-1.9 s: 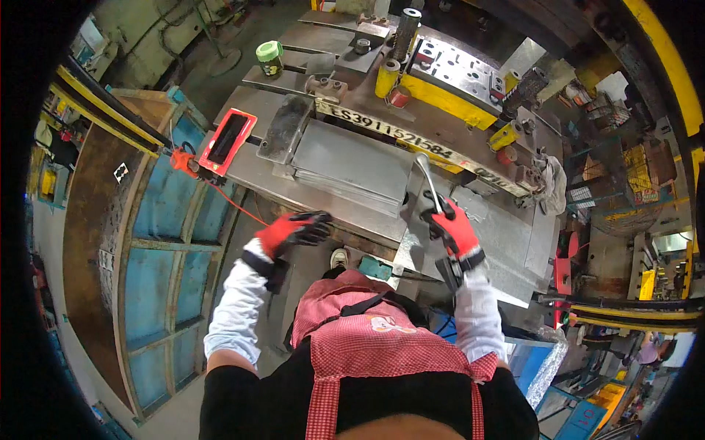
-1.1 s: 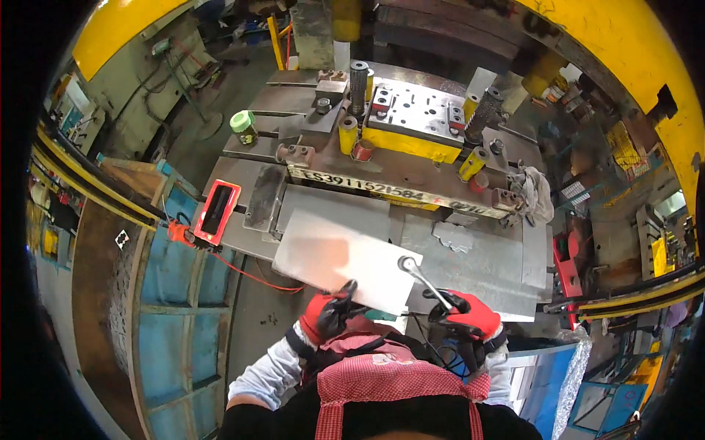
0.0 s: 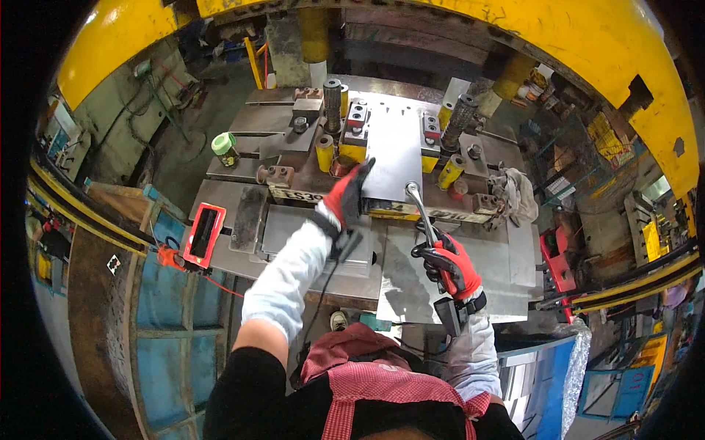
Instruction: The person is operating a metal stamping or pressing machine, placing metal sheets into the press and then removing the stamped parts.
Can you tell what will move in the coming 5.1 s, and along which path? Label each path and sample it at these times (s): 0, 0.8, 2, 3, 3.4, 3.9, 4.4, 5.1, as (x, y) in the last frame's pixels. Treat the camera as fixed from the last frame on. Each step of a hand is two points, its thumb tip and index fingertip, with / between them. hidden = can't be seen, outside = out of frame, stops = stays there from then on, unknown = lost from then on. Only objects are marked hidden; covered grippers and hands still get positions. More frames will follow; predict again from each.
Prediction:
metal pickup wand with round head: (424, 218) (488, 279) (490, 283) (484, 278) (489, 282) (439, 183) (457, 202) (462, 274)
rectangular metal sheet: (393, 154) (389, 152) (383, 145) (368, 142) (381, 146) (384, 149) (376, 165) (389, 135)
small stamped metal plate: hidden hidden hidden hidden hidden hidden (423, 154) (436, 243)
left hand: (366, 165)/(380, 160) (373, 179)/(387, 186) (365, 173)/(379, 175) (351, 175)/(357, 176) (362, 172)/(374, 171) (370, 180)/(382, 184) (360, 195)/(370, 191) (375, 153)/(392, 157)
right hand: (431, 250)/(428, 242) (479, 290)/(484, 276) (477, 293)/(479, 288) (471, 290)/(474, 289) (477, 293)/(477, 293) (438, 217)/(438, 202) (451, 237)/(448, 218) (454, 293)/(453, 280)

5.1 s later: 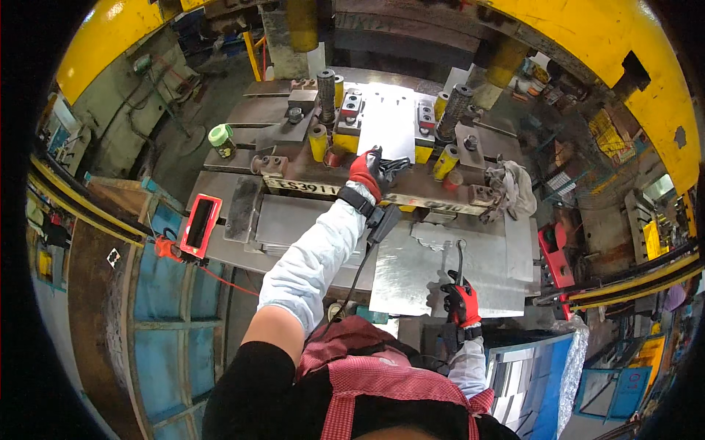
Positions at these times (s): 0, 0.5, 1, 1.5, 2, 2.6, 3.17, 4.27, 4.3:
metal pickup wand with round head: (459, 267) (487, 281) (489, 280) (487, 281) (486, 278) (487, 277) (486, 276) (481, 250) (476, 240)
left hand: (373, 143)/(390, 147) (328, 248)/(329, 239) (369, 237)/(377, 236) (330, 284)/(316, 273) (319, 288)/(308, 266) (315, 283)/(307, 270) (315, 282)/(306, 263) (320, 289)/(312, 275) (320, 290)/(311, 275)
right hand: (450, 286)/(450, 273) (476, 292)/(475, 282) (476, 291)/(477, 284) (474, 292)/(476, 280) (473, 291)/(475, 280) (474, 290)/(477, 280) (475, 289)/(476, 280) (470, 273)/(469, 260) (467, 264)/(466, 248)

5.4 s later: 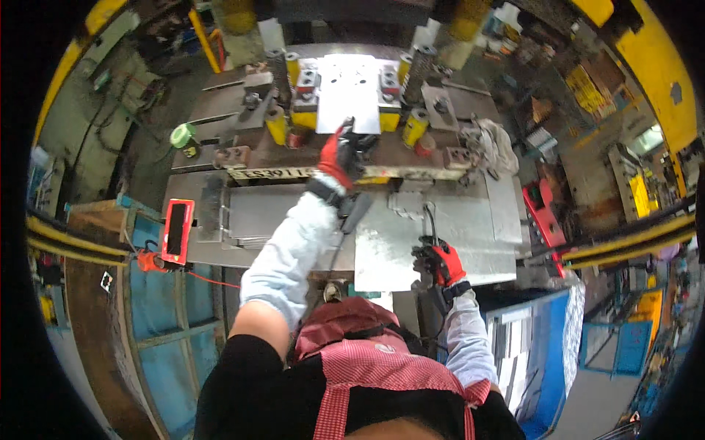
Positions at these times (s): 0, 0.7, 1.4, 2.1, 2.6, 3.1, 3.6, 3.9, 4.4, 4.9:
metal pickup wand with round head: (433, 229) (383, 228) (384, 114) (458, 211) (475, 243) stops
rectangular metal sheet: (349, 95) (330, 225) (355, 128) (345, 116) (344, 111) (342, 110) (341, 109) (341, 109) (337, 129) (340, 109)
left hand: (347, 123)/(361, 121) (296, 181)/(308, 174) (331, 173)/(362, 175) (335, 154)/(358, 154) (330, 148)/(353, 152) (327, 148)/(348, 149) (327, 147)/(349, 149) (326, 145)/(349, 147) (328, 147)/(352, 146) (324, 142)/(348, 144)
right hand: (432, 246)/(426, 239) (412, 269)/(412, 227) (388, 138)/(382, 130) (446, 233)/(451, 218) (464, 255)/(464, 245) stops

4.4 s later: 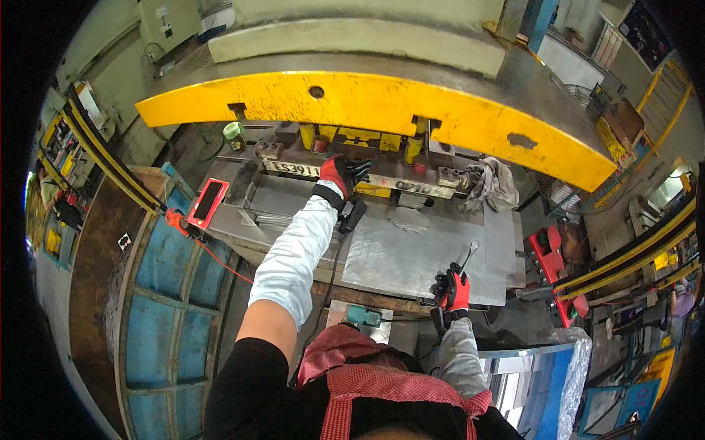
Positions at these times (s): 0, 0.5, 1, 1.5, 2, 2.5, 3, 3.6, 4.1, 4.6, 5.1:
metal pickup wand with round head: (465, 262) (463, 263) (452, 236) (395, 123) (420, 233) (438, 243) (400, 230) (345, 195) (365, 262) (387, 176) (378, 172)
rectangular metal sheet: (355, 143) (360, 128) (362, 129) (370, 135) (281, 195) (144, 254) hidden hidden hidden hidden hidden
rectangular metal sheet: (280, 197) (280, 197) (280, 197) (280, 197) (280, 197) (280, 197) (280, 197) (283, 191) (299, 220) (360, 128) (352, 127)
small stamped metal plate: hidden hidden hidden (379, 109) (399, 215) (403, 216) stops
left hand: (344, 153)/(363, 156) (341, 150)/(361, 155) (345, 150)/(364, 158) (349, 161)/(366, 163) (257, 234)/(267, 226) (142, 314)/(148, 309) (211, 240)/(221, 230) (288, 216)/(306, 209) (300, 244)/(311, 248) (351, 148)/(358, 140) (350, 161)/(368, 166)
right hand: (452, 271)/(454, 266) (451, 272)/(453, 265) (438, 265)/(445, 250) (397, 128)/(393, 134) (425, 256)/(423, 247) (449, 254)/(447, 247) (395, 256)/(398, 242) (350, 218)/(352, 210) (383, 292)/(379, 274) (387, 206)/(385, 200) (378, 198)/(377, 195)

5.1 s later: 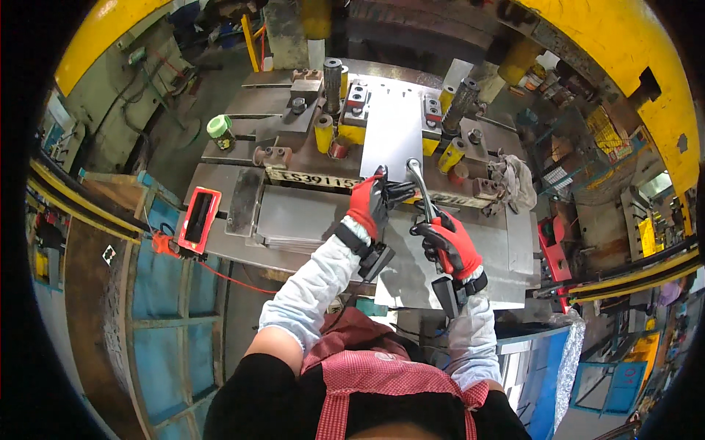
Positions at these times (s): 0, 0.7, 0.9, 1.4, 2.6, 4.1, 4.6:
metal pickup wand with round head: (424, 194) (491, 265) (494, 263) (492, 265) (490, 261) (422, 117) (470, 255)
rectangular metal sheet: (393, 137) (384, 133) (391, 131) (388, 130) (377, 151) (399, 136) (389, 142)
small stamped metal plate: hidden hidden hidden hidden hidden (403, 100) (442, 226)
left hand: (379, 171)/(399, 176) (367, 160)/(382, 163) (375, 158)/(387, 160) (370, 159)/(382, 158) (368, 164)/(374, 161) (382, 161)/(398, 166) (371, 169)/(390, 174)
right hand: (428, 227)/(423, 221) (479, 276)/(481, 279) (479, 277)/(479, 278) (478, 278)/(480, 271) (475, 276)/(479, 267) (421, 131)/(418, 133) (470, 283)/(466, 268)

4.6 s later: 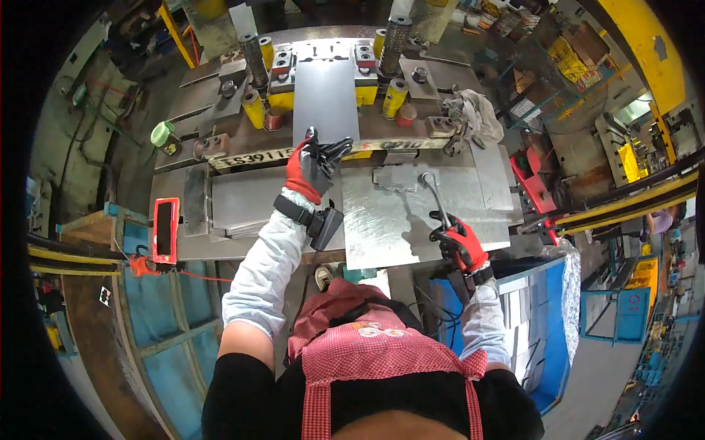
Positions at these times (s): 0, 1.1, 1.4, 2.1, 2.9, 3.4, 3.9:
metal pickup wand with round head: (437, 201) (472, 211) stops
rectangular metal sheet: (325, 99) (326, 72) stops
left hand: (312, 131)/(334, 132) (296, 168)/(305, 158) (289, 265)/(273, 245) (286, 260)/(274, 239) (287, 259)/(275, 236) (282, 254)/(271, 231) (281, 256)/(272, 235)
right hand: (443, 232)/(436, 216) (460, 227)/(460, 217) stops

